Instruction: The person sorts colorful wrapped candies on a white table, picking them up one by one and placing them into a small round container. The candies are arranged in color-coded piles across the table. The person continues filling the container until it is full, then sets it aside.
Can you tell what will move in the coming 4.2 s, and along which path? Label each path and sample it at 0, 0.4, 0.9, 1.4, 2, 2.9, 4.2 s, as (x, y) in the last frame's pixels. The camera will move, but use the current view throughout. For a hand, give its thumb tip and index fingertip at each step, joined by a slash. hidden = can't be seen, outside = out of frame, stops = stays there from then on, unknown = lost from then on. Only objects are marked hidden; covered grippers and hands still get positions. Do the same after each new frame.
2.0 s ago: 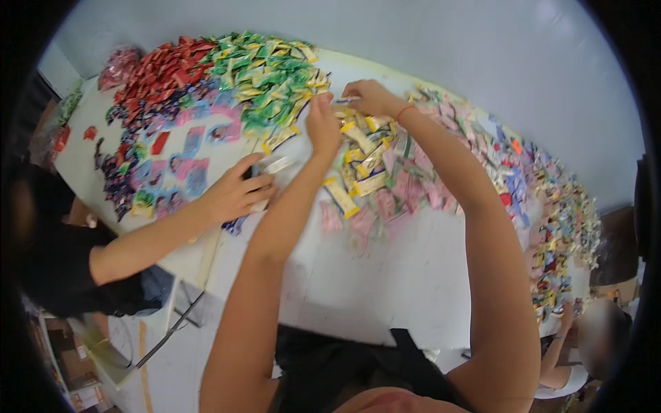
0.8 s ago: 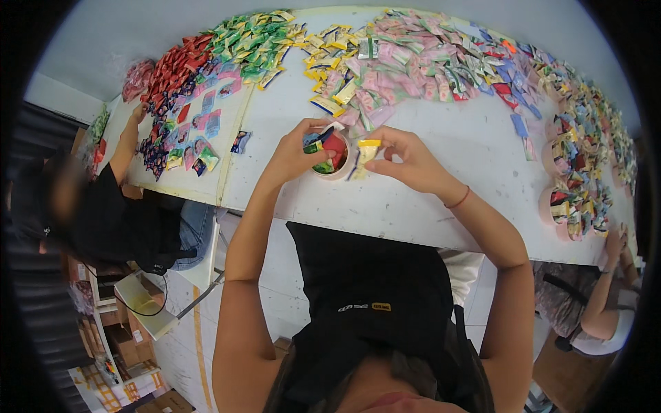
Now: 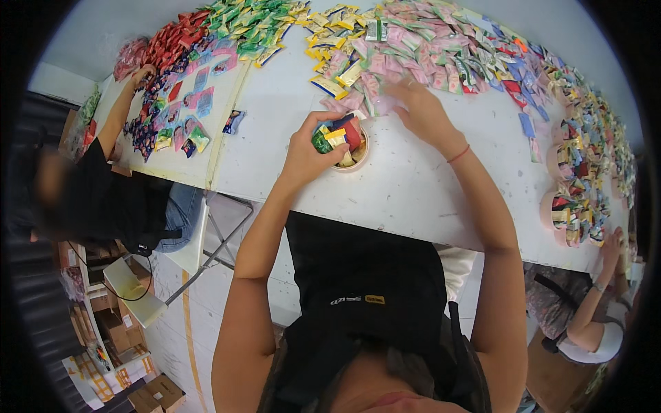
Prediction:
round pink candy container: (344, 146) (347, 147) (362, 145) (373, 148) (379, 148) (384, 153) (544, 253)
yellow wrapped candy: (335, 137) (332, 137) (328, 139) (341, 137) (345, 139) (357, 133) (541, 252)
pink wrapped candy: (384, 103) (352, 142) (349, 154) (362, 153) hidden hidden hidden
white and green wrapped candy: hidden hidden hidden (424, 84) (369, 152) hidden hidden
left hand: (346, 148)/(337, 118) (341, 149)/(338, 119) (350, 148)/(335, 122) (361, 144)/(351, 120) (364, 160)/(356, 119) (371, 148)/(369, 121) (446, 222)/(455, 195)
right hand: (399, 106)/(390, 93) (358, 153)/(364, 146) (432, 81)/(430, 65) (440, 82)/(428, 63) (371, 154)/(364, 148) (384, 167)/(379, 152) (522, 261)/(531, 270)

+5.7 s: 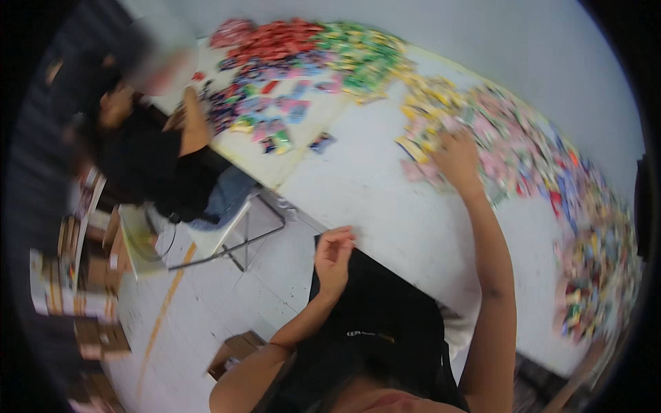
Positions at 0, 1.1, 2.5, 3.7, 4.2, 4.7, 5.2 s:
yellow wrapped candy: hidden (489, 263) (438, 209) (430, 198) (430, 198) (428, 194) (424, 196)
white and green wrapped candy: hidden hidden hidden (433, 222) (430, 215) (430, 205) (423, 207)
pink wrapped candy: hidden hidden hidden hidden hidden (465, 185) (418, 220)
left hand: (349, 242)/(347, 235) (372, 229)/(371, 222) (420, 213)/(427, 184) (426, 213)/(430, 188) (422, 223)/(432, 192) (428, 212)/(428, 191) (419, 215)/(427, 189)
right hand: (436, 150)/(442, 139) (484, 266)/(505, 244) (442, 213)/(438, 201) (445, 218)/(439, 208) (437, 222)/(433, 211) (467, 193)/(466, 187) (431, 225)/(427, 220)

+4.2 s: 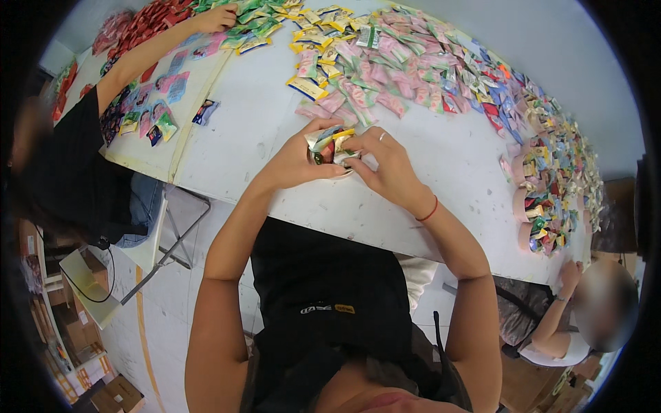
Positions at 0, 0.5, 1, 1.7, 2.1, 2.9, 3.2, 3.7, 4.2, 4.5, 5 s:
round pink candy container: (333, 153) (339, 152) (331, 153) (340, 155) (339, 160) (340, 160) (341, 159) (433, 184) (525, 216) stops
yellow wrapped candy: (342, 135) (340, 131) (335, 135) (340, 135) (344, 139) (346, 141) (345, 140) (441, 178) hidden hidden hidden
pink wrapped candy: hidden (382, 112) (333, 164) (336, 161) hidden hidden hidden hidden hidden hidden hidden
red wrapped candy: hidden hidden hidden (483, 121) (344, 170) (357, 161) (356, 160) (441, 196) hidden hidden hidden
pink and green wrapped candy: (506, 167) (506, 167) (506, 167) (506, 167) (506, 167) (506, 167) (506, 167) (506, 167) (506, 167) (505, 157) (491, 152)
left hand: (340, 166)/(343, 128) (344, 151)/(338, 128) (333, 158)/(336, 126) (339, 159)/(341, 130) (333, 161)/(347, 132) (336, 163)/(345, 132) (335, 163)/(344, 131) (325, 150)/(323, 118) (321, 146)/(324, 131) (320, 146)/(324, 132) (325, 149)/(328, 135)
right hand: (357, 161)/(348, 150) (387, 121)/(384, 115) (350, 166)/(344, 161) (482, 125)/(483, 118) (366, 178)/(355, 169) (368, 183)/(350, 168) (368, 192)/(353, 175) (426, 213)/(436, 210) (513, 215)/(521, 214) (498, 167)/(500, 164) (488, 152)/(494, 157)

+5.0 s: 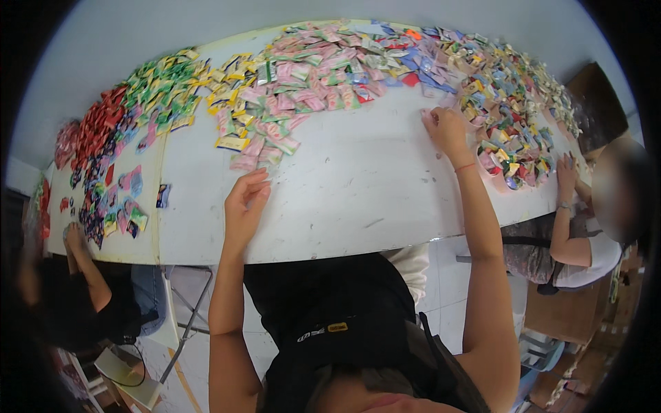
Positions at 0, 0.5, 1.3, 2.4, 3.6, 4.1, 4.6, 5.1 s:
round pink candy container: hidden hidden hidden (244, 179) (273, 173) (282, 174) (281, 187) (280, 189)
pink and green wrapped candy: (428, 117) (344, 172) (332, 187) (302, 179) (280, 172) (285, 172) (282, 190) (280, 191)
yellow wrapped candy: (232, 144) (232, 144) (232, 144) (232, 144) (232, 144) (232, 144) (232, 140) (292, 174)
left hand: (266, 191)/(264, 177) (305, 182)/(303, 171) (329, 197)/(320, 192) (257, 182)/(217, 155) (262, 169)/(253, 166) (291, 177)/(278, 152) (285, 186)/(277, 163) (285, 188)/(276, 162)
right hand: (424, 118)/(433, 119) (347, 159)/(334, 168) (338, 193)/(336, 190) (311, 177)/(313, 176) (284, 174)/(286, 162) (295, 156)/(295, 147) (247, 133)/(243, 127) (308, 173)/(294, 177)

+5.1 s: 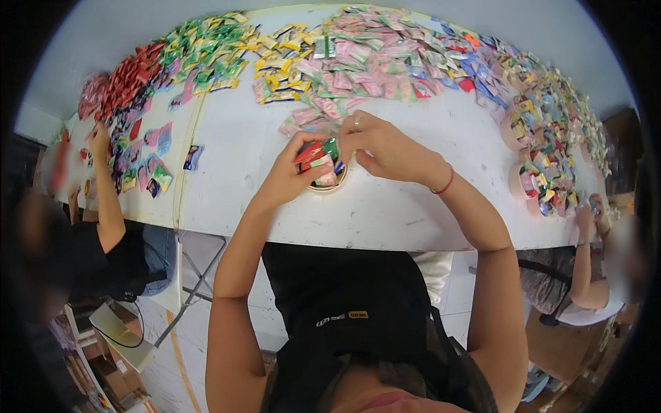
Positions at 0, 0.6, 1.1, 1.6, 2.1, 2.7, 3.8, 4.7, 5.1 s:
round pink candy container: (323, 169) (325, 168) (324, 167) (326, 166) (329, 165) (329, 162) (506, 157) (505, 163) (505, 163)
yellow wrapped candy: (342, 157) (332, 159) (324, 149) (326, 143) (326, 147) (331, 141) hidden hidden hidden
blue wrapped candy: hidden hidden (449, 95) (336, 175) (341, 161) hidden hidden hidden hidden
white and green wrapped candy: hidden hidden hidden hidden (433, 59) (336, 176) hidden hidden hidden
yellow wrapped candy: hidden hidden hidden (454, 86) (454, 86) (454, 86) (454, 86) (463, 98) (457, 97)
left hand: (329, 169)/(323, 140) (341, 175)/(329, 147) (331, 160)/(329, 141) (331, 167)/(331, 136) (338, 163)/(331, 139) (335, 161)/(337, 134) (287, 211)/(287, 205) (268, 212)/(269, 205) (255, 229)/(253, 222)
right hand: (357, 158)/(343, 160) (433, 77)/(431, 66) (446, 101)/(444, 91) (349, 172)/(337, 170) (437, 62)/(441, 56) (351, 174)/(332, 166) (486, 146)/(492, 129) (453, 100)/(457, 87) (447, 93)/(450, 91)

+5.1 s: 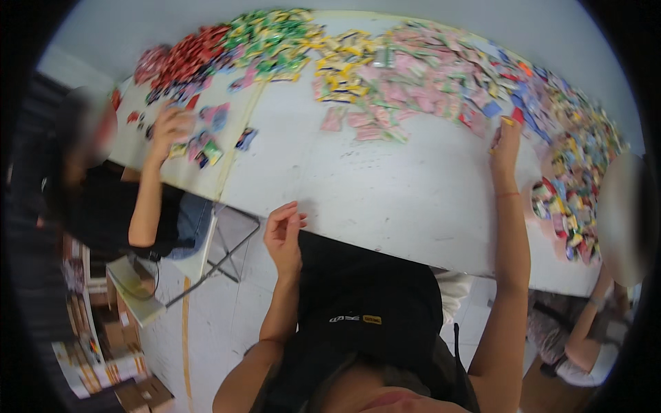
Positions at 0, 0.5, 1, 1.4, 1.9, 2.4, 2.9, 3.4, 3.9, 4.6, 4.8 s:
round pink candy container: hidden (255, 160) (335, 148) (337, 152) (335, 153) (339, 150) (345, 153) (347, 154) stops
yellow wrapped candy: (505, 125) (471, 127) (378, 152) (344, 147) (349, 146) (347, 143) (356, 143) (353, 147) (346, 143) (349, 141) (352, 140)
pink wrapped candy: hidden hidden hidden hidden hidden hidden hidden (412, 123) (357, 158) (356, 156) (362, 154)
left hand: (294, 216)/(294, 209) (257, 187)/(231, 168) (341, 156)/(314, 114) (339, 147)/(332, 124) (341, 164)/(335, 126) (341, 163)/(333, 111) (352, 156)/(344, 129) (354, 160)/(351, 131) (350, 166)/(352, 132) (351, 158)/(351, 133) (351, 157)/(351, 133)
right hand: (497, 120)/(500, 119) (475, 121)/(475, 119) (382, 148)/(380, 140) (343, 143)/(347, 139) (350, 148)/(350, 142) (345, 147)/(345, 139) (457, 121)/(462, 104) (417, 131)/(415, 122) (357, 162)/(355, 153) (503, 101)/(504, 90) (503, 97)/(505, 92)

